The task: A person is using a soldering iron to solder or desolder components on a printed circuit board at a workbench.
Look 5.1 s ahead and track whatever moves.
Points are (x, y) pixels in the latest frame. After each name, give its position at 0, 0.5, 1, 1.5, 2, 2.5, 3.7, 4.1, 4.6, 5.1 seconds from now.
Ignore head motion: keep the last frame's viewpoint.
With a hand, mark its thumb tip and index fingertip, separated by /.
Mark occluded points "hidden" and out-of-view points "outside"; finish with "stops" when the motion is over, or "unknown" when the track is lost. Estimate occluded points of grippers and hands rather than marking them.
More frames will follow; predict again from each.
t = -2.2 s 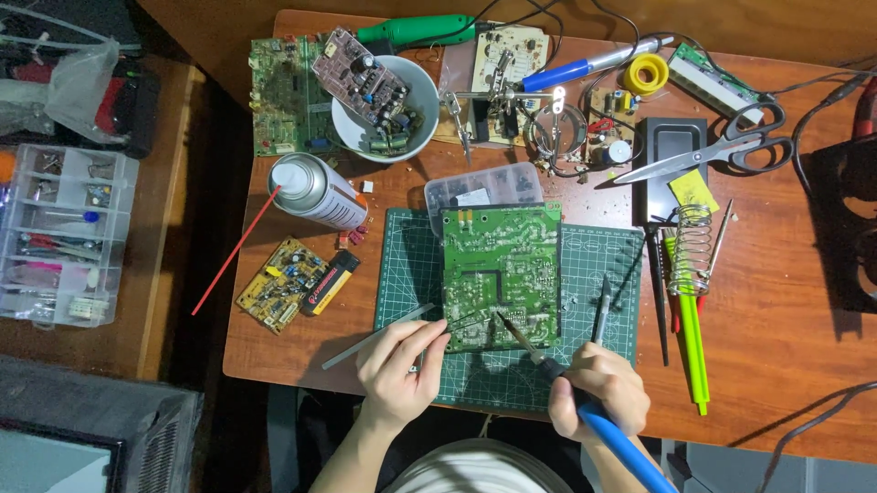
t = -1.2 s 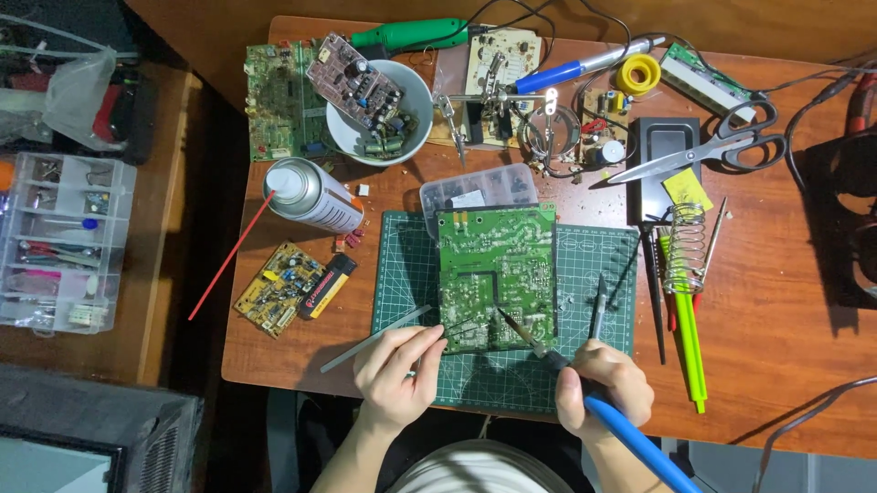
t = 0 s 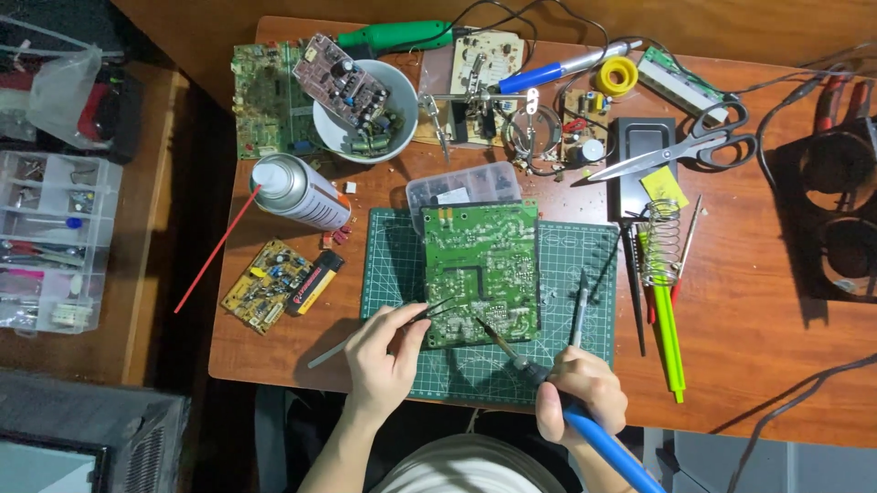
blue-handled soldering iron: (574, 414) (560, 407) (573, 395) (563, 401) (560, 400) (563, 401) (555, 413) (561, 411) (632, 416) (624, 413)
black tweezers: (429, 311) (432, 311) (429, 306) (428, 307) (430, 306) (429, 306) (431, 306) (432, 307) (482, 361) (502, 359)
left hand: (423, 321)/(423, 307) (423, 323)/(425, 308) (419, 322)/(422, 306) (419, 322)/(422, 306) (420, 320)/(423, 305) (421, 322)/(423, 305) (422, 322)/(424, 307) (420, 323)/(425, 307) (473, 368)/(478, 359) (486, 364)/(496, 361)
right hand: (547, 382)/(552, 387) (532, 380)/(539, 382) (531, 378)/(558, 358) (537, 369)/(548, 376) (536, 367)/(545, 376) (539, 372)/(549, 377) (527, 379)/(534, 385) (538, 382)/(545, 387) (622, 396)/(630, 387) (610, 388)/(618, 379)

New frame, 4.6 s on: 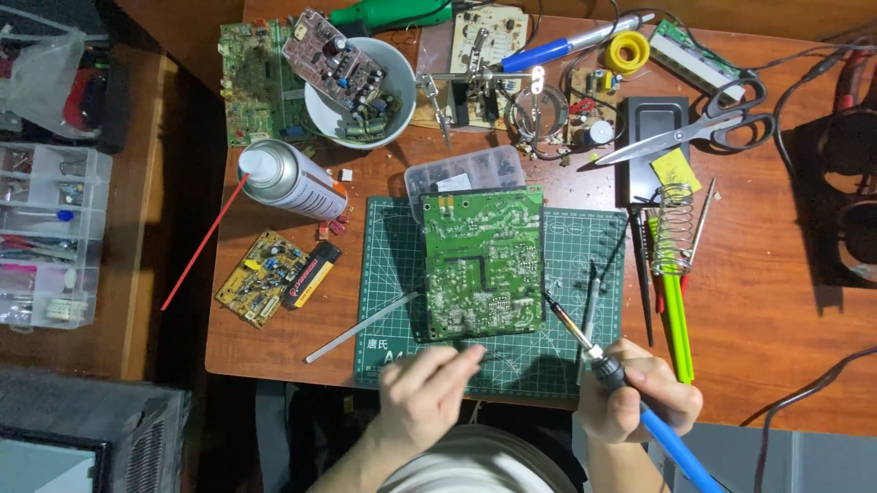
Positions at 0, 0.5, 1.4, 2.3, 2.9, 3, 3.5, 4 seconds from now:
blue-handled soldering iron: (641, 411) (633, 407) (631, 405) (645, 404) (638, 400) (636, 400) (606, 424) (610, 407)
black tweezers: (485, 355) (506, 352) (510, 351) (510, 354) (508, 355) (504, 358) (451, 327) (454, 323)
left hand: (476, 361)/(480, 352) (489, 357)/(499, 354) (493, 355)/(501, 353) (494, 357)/(505, 355) (496, 359)/(502, 359) (493, 361)/(499, 359) (437, 333)/(443, 328) (440, 335)/(446, 326)
right hand: (631, 391)/(639, 381) (619, 382)/(626, 373) (615, 379)/(620, 374) (629, 378)/(633, 372) (621, 377)/(627, 370) (621, 375)/(626, 368) (588, 400)/(589, 384) (593, 377)/(598, 374)

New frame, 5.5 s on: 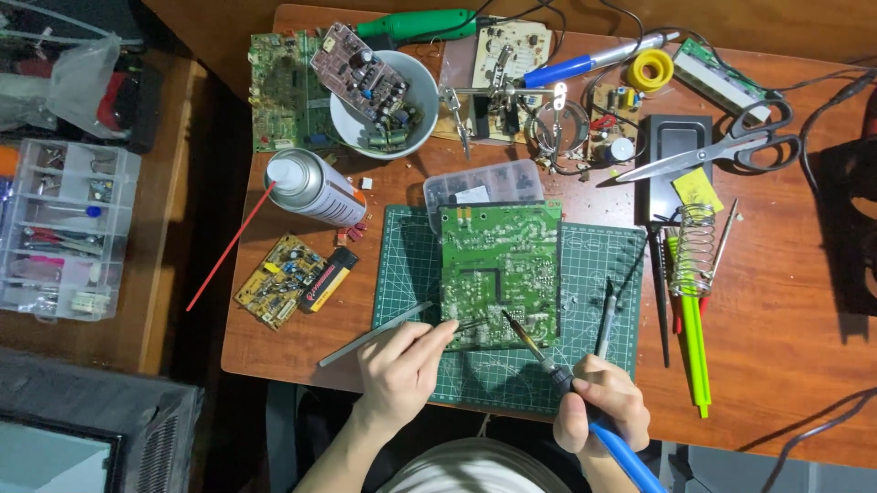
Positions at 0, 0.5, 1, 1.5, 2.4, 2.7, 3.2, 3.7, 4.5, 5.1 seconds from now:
blue-handled soldering iron: (596, 423) (592, 420) (589, 421) (581, 416) (576, 414) stops
right hand: (576, 396)/(581, 389) (570, 392)/(577, 386) (565, 389)/(571, 392) (555, 385)/(561, 391) (548, 386)/(553, 388) stops

